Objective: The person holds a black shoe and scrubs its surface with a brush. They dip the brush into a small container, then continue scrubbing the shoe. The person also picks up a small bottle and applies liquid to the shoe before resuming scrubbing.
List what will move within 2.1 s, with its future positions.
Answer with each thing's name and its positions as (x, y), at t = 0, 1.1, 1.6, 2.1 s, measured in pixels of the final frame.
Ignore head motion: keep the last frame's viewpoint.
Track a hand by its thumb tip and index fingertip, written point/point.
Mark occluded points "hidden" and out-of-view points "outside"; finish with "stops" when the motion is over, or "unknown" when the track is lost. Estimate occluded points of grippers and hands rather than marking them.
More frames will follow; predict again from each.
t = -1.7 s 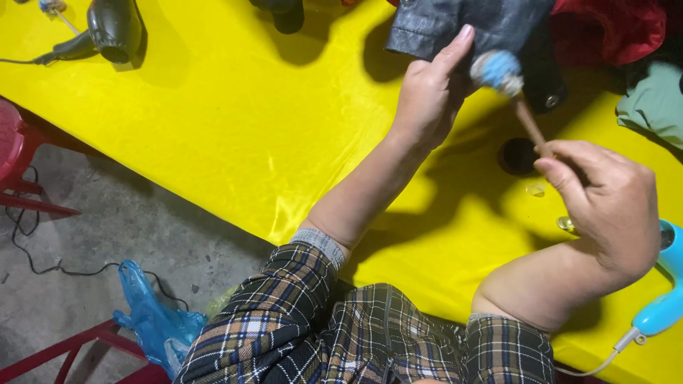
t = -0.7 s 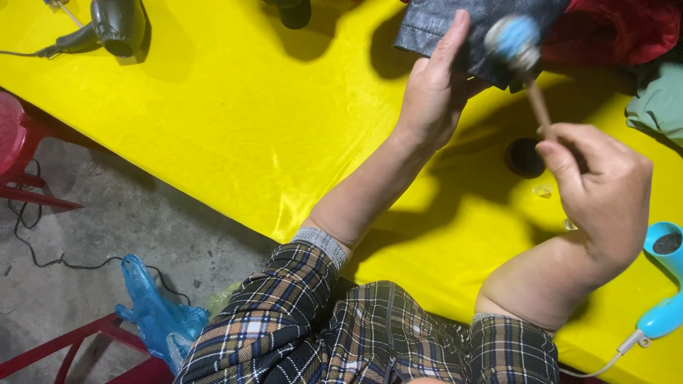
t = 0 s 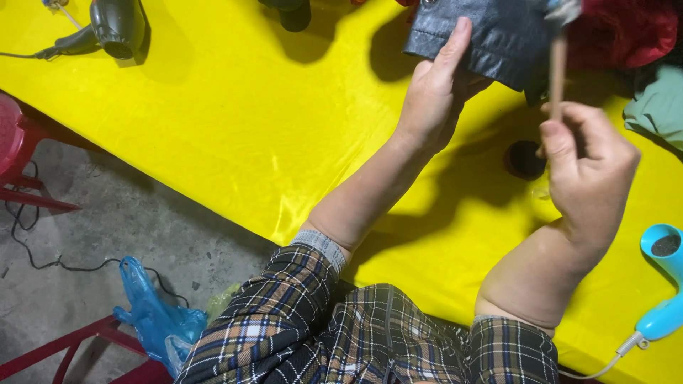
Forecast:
wooden-handled brush with blue and white cloth head: (558, 59) (601, 66) (613, 58) (532, 72)
black leather garment sleeve with snap strap: (486, 32) (489, 37) (506, 38) (501, 36)
left hand: (468, 26)/(485, 27) (477, 39)/(480, 32) (494, 62)/(489, 46) (492, 42)/(498, 32)
right hand: (551, 119)/(551, 110) (588, 115)/(588, 109) (596, 110)/(595, 105) (534, 126)/(538, 118)

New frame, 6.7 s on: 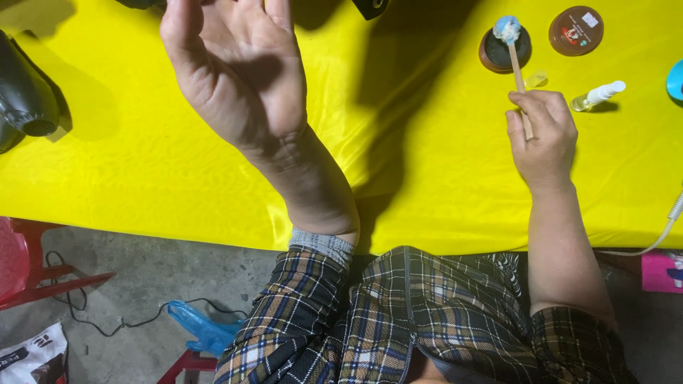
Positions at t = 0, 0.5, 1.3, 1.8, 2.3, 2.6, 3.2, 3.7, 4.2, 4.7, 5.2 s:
wooden-handled brush with blue and white cloth head: (516, 73) (520, 75) outside outside outside outside outside outside outside outside outside
right hand: (516, 109)/(516, 95) (518, 113)/(516, 101) (579, 84)/(569, 31) (487, 15)/outside (490, 23)/outside (494, 10)/outside (483, 31)/outside (460, 39)/(445, 5) (443, 41)/(431, 6) (462, 32)/(445, 6) (450, 37)/outside

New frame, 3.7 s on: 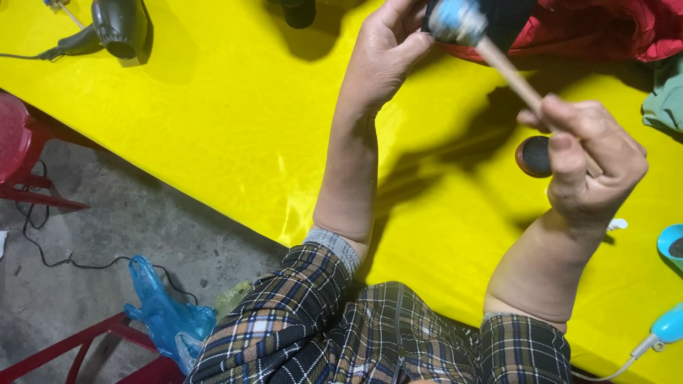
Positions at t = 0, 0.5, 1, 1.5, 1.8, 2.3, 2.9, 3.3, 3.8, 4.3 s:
wooden-handled brush with blue and white cloth head: (510, 75) (512, 67) (515, 71) (527, 62) (507, 69) (547, 57) (561, 55) (560, 50) (571, 52) (560, 93)
black leather garment sleeve with snap strap: (496, 19) (501, 18) (498, 6) (473, 35) (467, 47) (462, 42) (461, 35) (459, 30) (451, 26) (448, 29)
left hand: (434, 41)/outside (438, 39)/outside (437, 36)/outside (439, 35)/(442, 9) (431, 38)/(429, 28) (422, 28)/(405, 19) (413, 19)/(404, 6) (409, 15)/(401, 6) (406, 13)/(398, 9) (408, 14)/(396, 4)
right hand: (560, 127)/(553, 100) (548, 124)/(543, 97) (562, 123)/(550, 101) (558, 122)/(560, 82) (539, 131)/(540, 84) (551, 118)/(557, 76) (572, 114)/(575, 77) (575, 113)/(578, 77) (596, 112)/(591, 81) (628, 134)/(605, 112)

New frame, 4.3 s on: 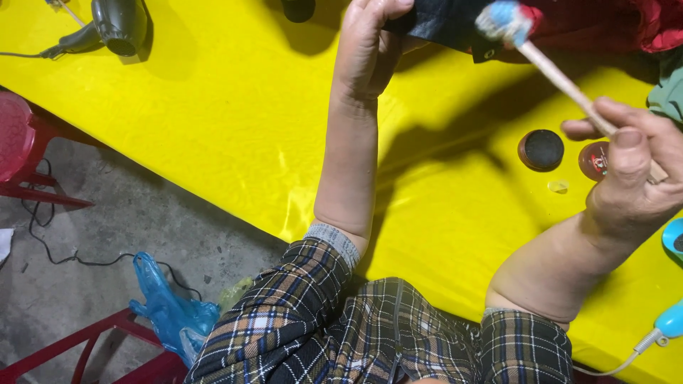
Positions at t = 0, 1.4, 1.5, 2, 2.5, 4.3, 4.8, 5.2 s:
wooden-handled brush with blue and white cloth head: (563, 82) (576, 66) (556, 71) (626, 48) (617, 58) (574, 143) (569, 130) (562, 116)
black leather garment sleeve with snap strap: (448, 19) (472, 18) (464, 17) (475, 23) (518, 28) (487, 59) (480, 62) (474, 66)
left hand: (408, 4)/outside outside outside outside (474, 46)/(470, 46) (426, 2)/outside unknown
right hand: (632, 123)/(609, 102) (618, 128)/(600, 96) (610, 140)/(591, 102) (680, 97)/(648, 62) outside/(646, 71) (590, 132)/(599, 139) unknown

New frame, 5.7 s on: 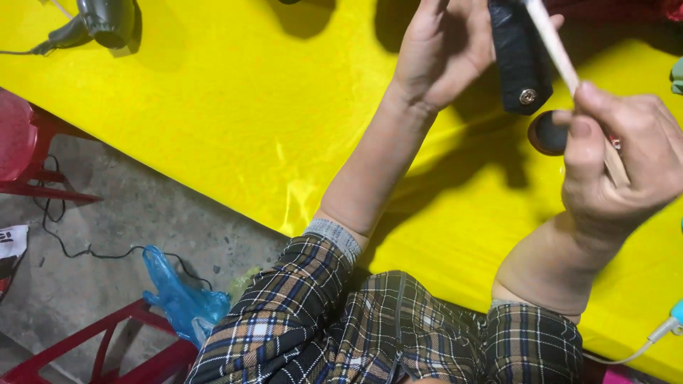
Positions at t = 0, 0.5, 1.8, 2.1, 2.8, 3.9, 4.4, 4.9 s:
wooden-handled brush with blue and white cloth head: (563, 64) (584, 66) (583, 79) (587, 99) (540, 112) (615, 63) (622, 67) (626, 65)
black leather garment sleeve with snap strap: (519, 45) (533, 46) (524, 43) (510, 34) (479, 12) (544, 24) (558, 17) (558, 15)
right hand: (587, 115)/(584, 96) (607, 117)/(605, 88) (623, 135)/(624, 113) (653, 163)/(642, 135) (584, 160)/(578, 140) (641, 140)/(651, 103) (651, 134)/(645, 110) (649, 133)/(649, 102)

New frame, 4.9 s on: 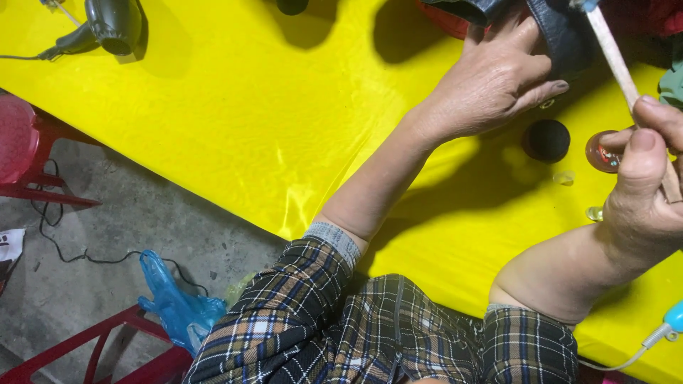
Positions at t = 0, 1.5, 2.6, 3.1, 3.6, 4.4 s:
wooden-handled brush with blue and white cloth head: (620, 70) (620, 74) (590, 89) (590, 103) (610, 91) (516, 86)
black leather garment sleeve with snap strap: (555, 23) (542, 19) (564, 22) (552, 12) (519, 11) (507, 12)
left hand: (565, 89)/(531, 86) (543, 51)/(508, 55) (518, 48)/(521, 11) outside/(492, 9) outside/(487, 2) (498, 22)/(483, 12)
right hand: (643, 135)/(642, 106) (654, 145)/(649, 119) (647, 157)/(642, 130) (666, 158)/(651, 141) (666, 153)/(652, 138) (552, 117)/(545, 108)

